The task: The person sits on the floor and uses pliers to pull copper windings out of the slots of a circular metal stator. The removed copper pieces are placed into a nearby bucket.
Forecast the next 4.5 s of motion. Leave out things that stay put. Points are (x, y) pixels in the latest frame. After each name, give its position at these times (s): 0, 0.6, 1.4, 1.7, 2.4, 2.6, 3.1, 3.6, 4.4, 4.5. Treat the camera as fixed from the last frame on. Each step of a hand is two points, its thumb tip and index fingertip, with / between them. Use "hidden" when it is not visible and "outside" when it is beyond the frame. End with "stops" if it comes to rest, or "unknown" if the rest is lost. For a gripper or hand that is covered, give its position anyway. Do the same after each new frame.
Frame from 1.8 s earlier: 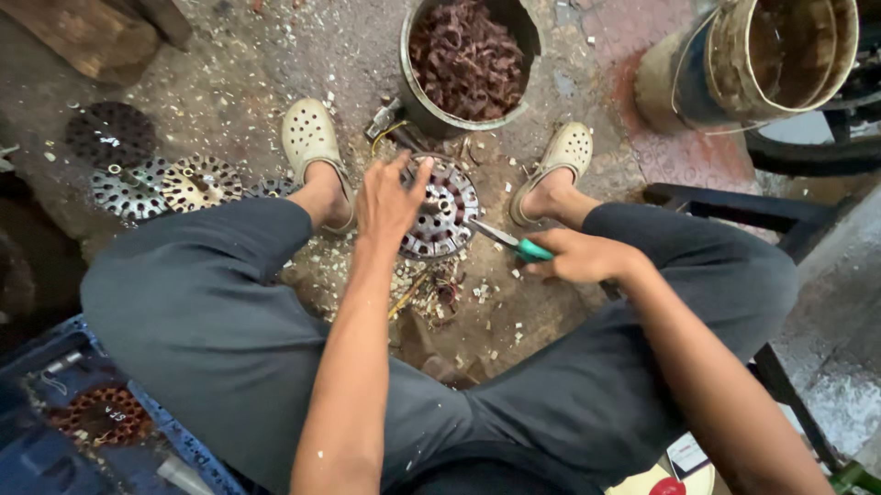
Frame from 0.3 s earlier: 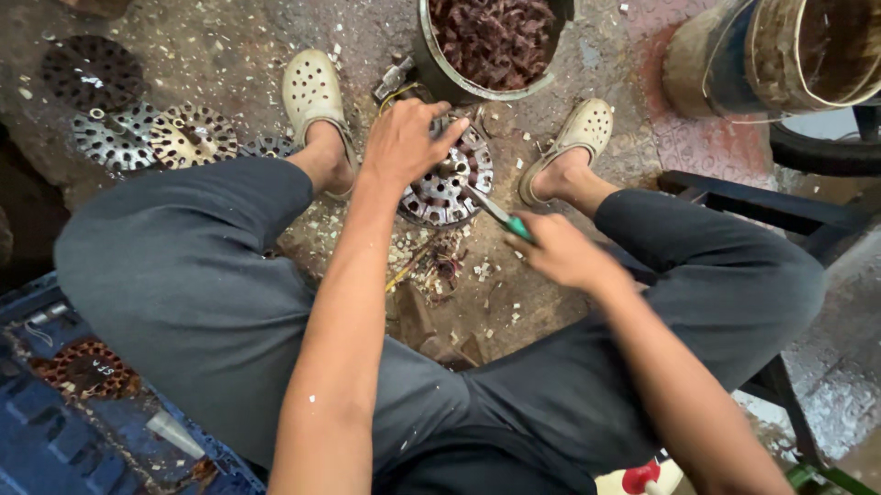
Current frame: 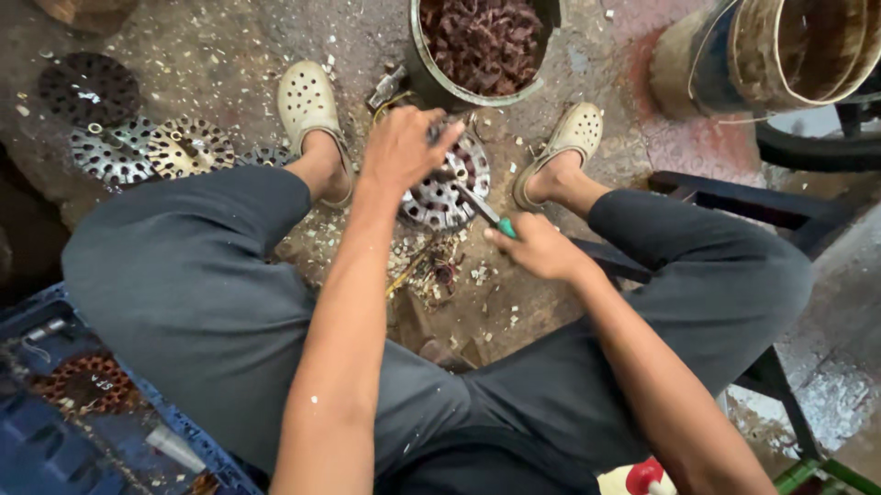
green-handled pliers: (493, 219) (487, 249) (498, 213) (531, 260) (523, 178) (517, 189) (486, 212) (465, 234) (465, 218) (471, 228)
slotted metal stator with copper windings: (442, 182) (435, 188) (434, 188) (430, 191) (419, 179) (422, 169) stops
left hand: (456, 130)/(436, 114) (465, 142)/(438, 124) (468, 156)/(440, 126) (461, 145)/(428, 128) (399, 136)/(362, 131) (415, 128)/(376, 114) (423, 118)/(393, 101) (429, 124)/(394, 104) stops
right hand: (487, 233)/(497, 239) (506, 250)/(465, 267) (530, 234)/(530, 200) (525, 284)/(514, 282) (528, 205)/(528, 201) (547, 214)/(522, 198) (491, 235)/(486, 211) (461, 225)/(459, 246) (483, 245)/(484, 207) (464, 255)/(472, 252)

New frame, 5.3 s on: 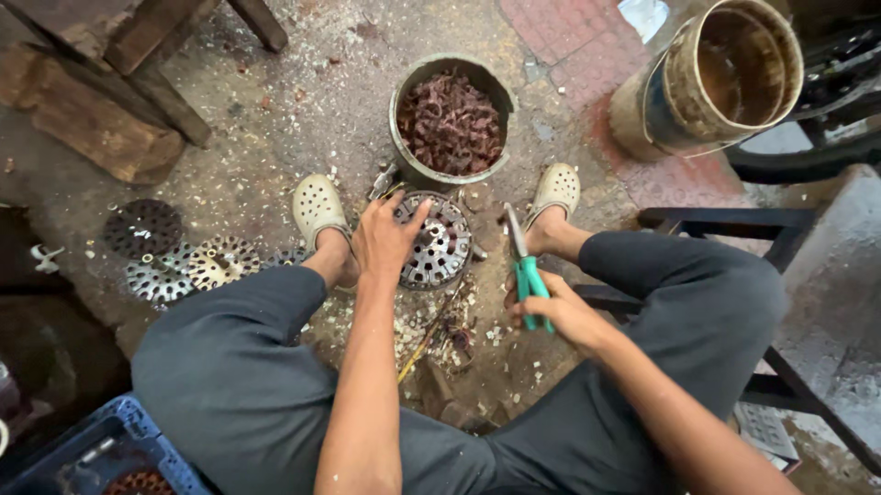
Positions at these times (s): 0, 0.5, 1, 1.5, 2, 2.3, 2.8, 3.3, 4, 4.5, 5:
green-handled pliers: (524, 265) (521, 166) (490, 277) (483, 279) (480, 239) (459, 227) (451, 249) (454, 223) (551, 304) (499, 300) (496, 290)
slotted metal stator with copper windings: (431, 241) (430, 238) (429, 237) (429, 236) (432, 239) (430, 237) (429, 240) (438, 245) (431, 241) (445, 259) (462, 282)
round metal housing ring: (431, 246) (431, 246) (431, 246) (431, 246) (431, 246) (431, 246) hidden hidden (429, 239) (455, 262) (472, 278)
left hand: (429, 204)/(400, 190) (429, 202)/(399, 190) (434, 204)/(402, 189) (433, 201)/(403, 188) (436, 204)/(406, 191) (435, 206)/(407, 191) (428, 209)/(409, 190) (425, 205)/(414, 189) (377, 239)/(381, 239) (447, 207)/(412, 199) (443, 245)/(423, 248)
right hand: (522, 305)/(511, 286) (527, 200)/(535, 179) (500, 305)/(489, 254) (504, 307)/(475, 262) (514, 235)/(470, 239) (480, 214)/(459, 211) (461, 229)/(457, 215) (472, 208)/(464, 205) (540, 331)/(533, 313) (495, 325)/(500, 279) (498, 313)/(498, 276)

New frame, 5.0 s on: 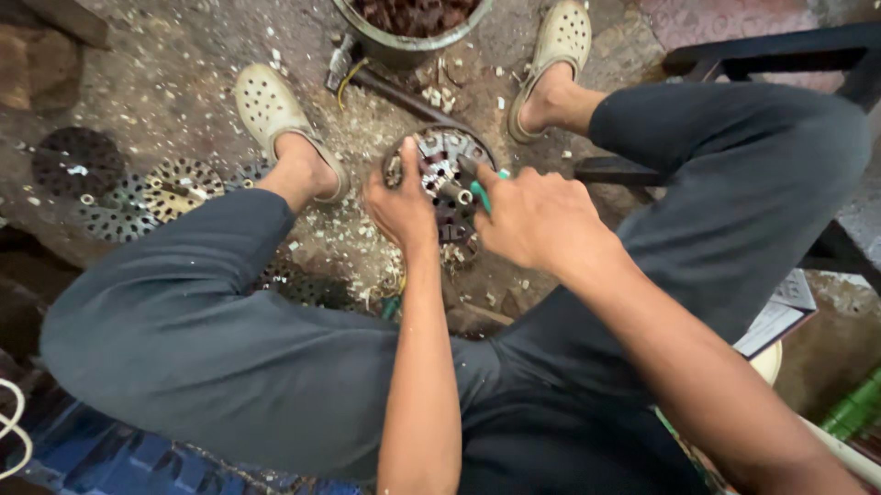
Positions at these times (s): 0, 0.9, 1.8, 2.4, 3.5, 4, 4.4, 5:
green-handled pliers: (478, 188) (482, 183) (479, 188) (471, 190) (512, 150) (495, 182) (475, 168) (475, 157)
left hand: (408, 138)/(388, 146) (391, 135)/(380, 147) (414, 139)/(372, 149) (401, 119)/(391, 125) (390, 147)/(390, 157) (393, 149)/(393, 160) (396, 152)/(397, 163) (407, 143)/(393, 153)
right hand: (482, 218)/(481, 169) (487, 231)/(473, 157) (489, 220)/(479, 156) (461, 245)/(480, 173) (510, 196)/(528, 112) (527, 245)/(487, 161) (505, 192)/(486, 160) (515, 192)/(474, 138)

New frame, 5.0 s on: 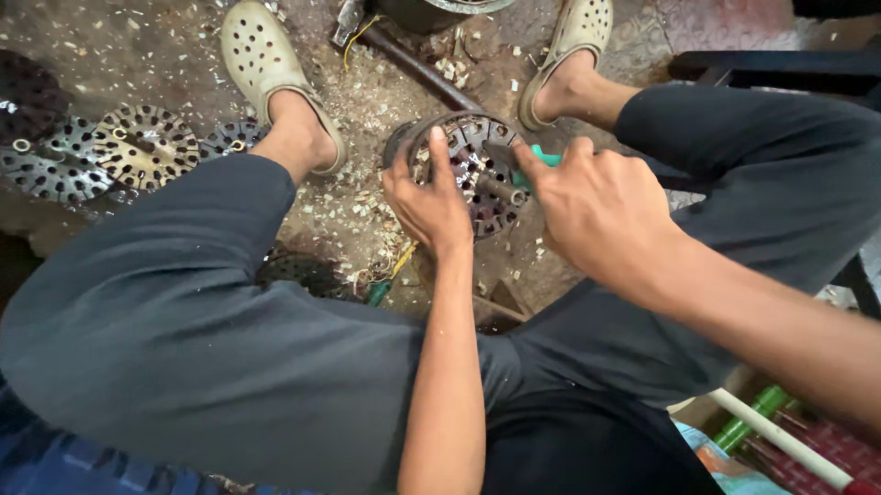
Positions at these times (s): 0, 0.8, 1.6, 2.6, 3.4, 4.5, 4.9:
green-handled pliers: (526, 161) (528, 226) (501, 210) (513, 214) (523, 202) (625, 256) (567, 191)
slotted metal stator with copper windings: (468, 176) (504, 165) (499, 168) (496, 172) (504, 168) (498, 176) (501, 168)
round metal housing ring: (457, 173) (484, 166) (489, 168) (486, 174) (489, 169) (481, 176) (480, 166)
left hand: (440, 135)/(414, 143) (437, 166)/(417, 164) (452, 136)/(449, 125) (450, 138)/(451, 122) (461, 139)/(458, 119) (455, 138)/(452, 127) (434, 128)/(442, 115)
right hand: (566, 203)/(526, 140) (523, 260)/(541, 197) (503, 227)/(506, 182) (522, 234)/(511, 222) (523, 200)/(514, 199) (632, 302)/(619, 224) (591, 229)/(570, 153)

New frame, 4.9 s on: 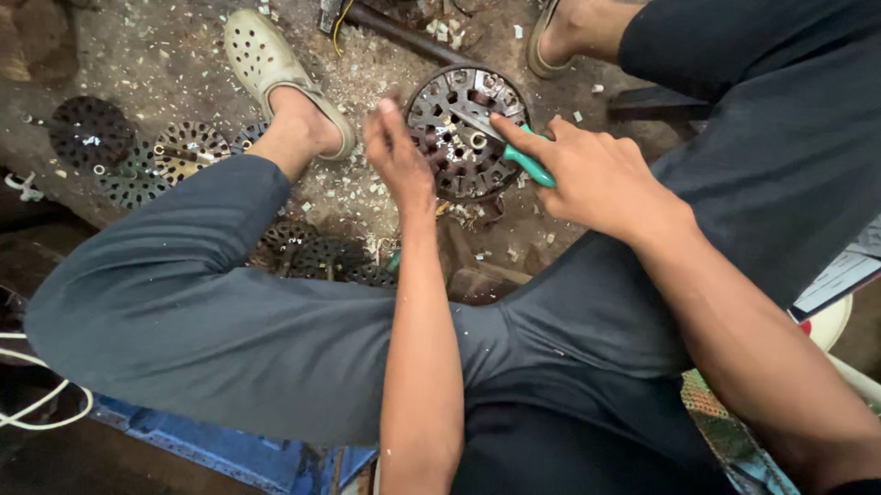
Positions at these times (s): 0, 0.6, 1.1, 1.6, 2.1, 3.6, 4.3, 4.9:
green-handled pliers: (511, 146) (626, 77) (662, 53) (592, 108) (592, 110) (504, 244) (507, 238) (498, 197)
slotted metal stator with copper windings: (465, 132) (493, 140) (480, 151) (492, 150) (492, 137) (465, 135) stops
left hand: (383, 103)/(396, 88) (502, 145)/(492, 123) (483, 183)/(483, 157) (483, 166)/(475, 144) (497, 155)/(490, 126) (461, 58)/(450, 72) (449, 62)/(440, 92) (431, 64)/(426, 79)
right hand: (546, 183)/(506, 105) (599, 128)/(636, 31) (625, 120)/(674, 3) (589, 161)/(603, 71) (590, 164)/(602, 78) (518, 274)/(505, 237) (523, 272)/(516, 233) (517, 253)/(499, 180)

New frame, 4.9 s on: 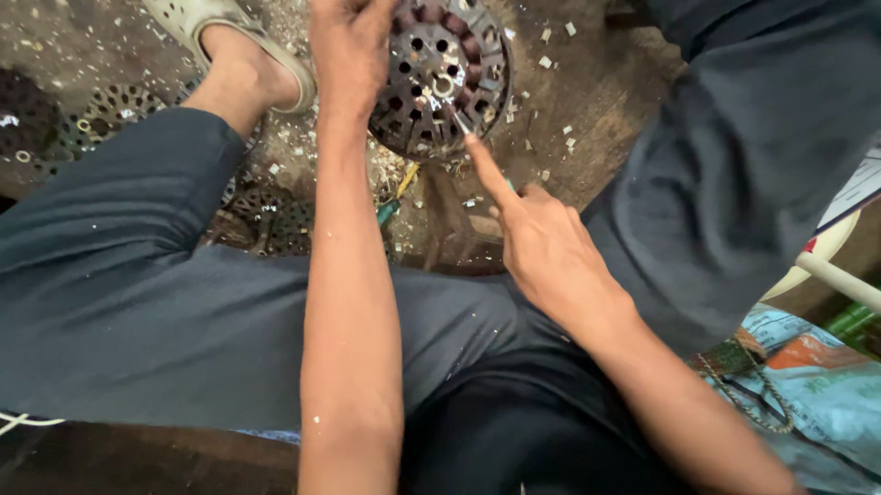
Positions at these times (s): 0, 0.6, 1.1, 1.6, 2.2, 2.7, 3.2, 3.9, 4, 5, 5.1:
green-handled pliers: (482, 151) (479, 152) (480, 155) (478, 161) (477, 179) (505, 154) (517, 144) (521, 125) (513, 136) (548, 176) (585, 142)
slotted metal stator with copper windings: (434, 74) (426, 63) (424, 64) (424, 72) (422, 61) (426, 61) (431, 62) (431, 65) (431, 65) (429, 71) (429, 76)
left hand: outside/(388, 6) outside/(373, 3) outside/(363, 8) outside/(364, 14) outside/(367, 12) outside/(368, 21) outside/(389, 15) outside/(406, 7) outside/(402, 9) stops
right hand: (505, 215)/(483, 131) (501, 220)/(458, 126) (494, 183)/(498, 109) (460, 173)/(474, 177) (481, 196)/(462, 215) (495, 190)/(487, 178) (572, 163)/(474, 172) (572, 172)/(547, 102) (550, 192)/(517, 134) (565, 207)/(552, 176) (581, 193)/(561, 168)

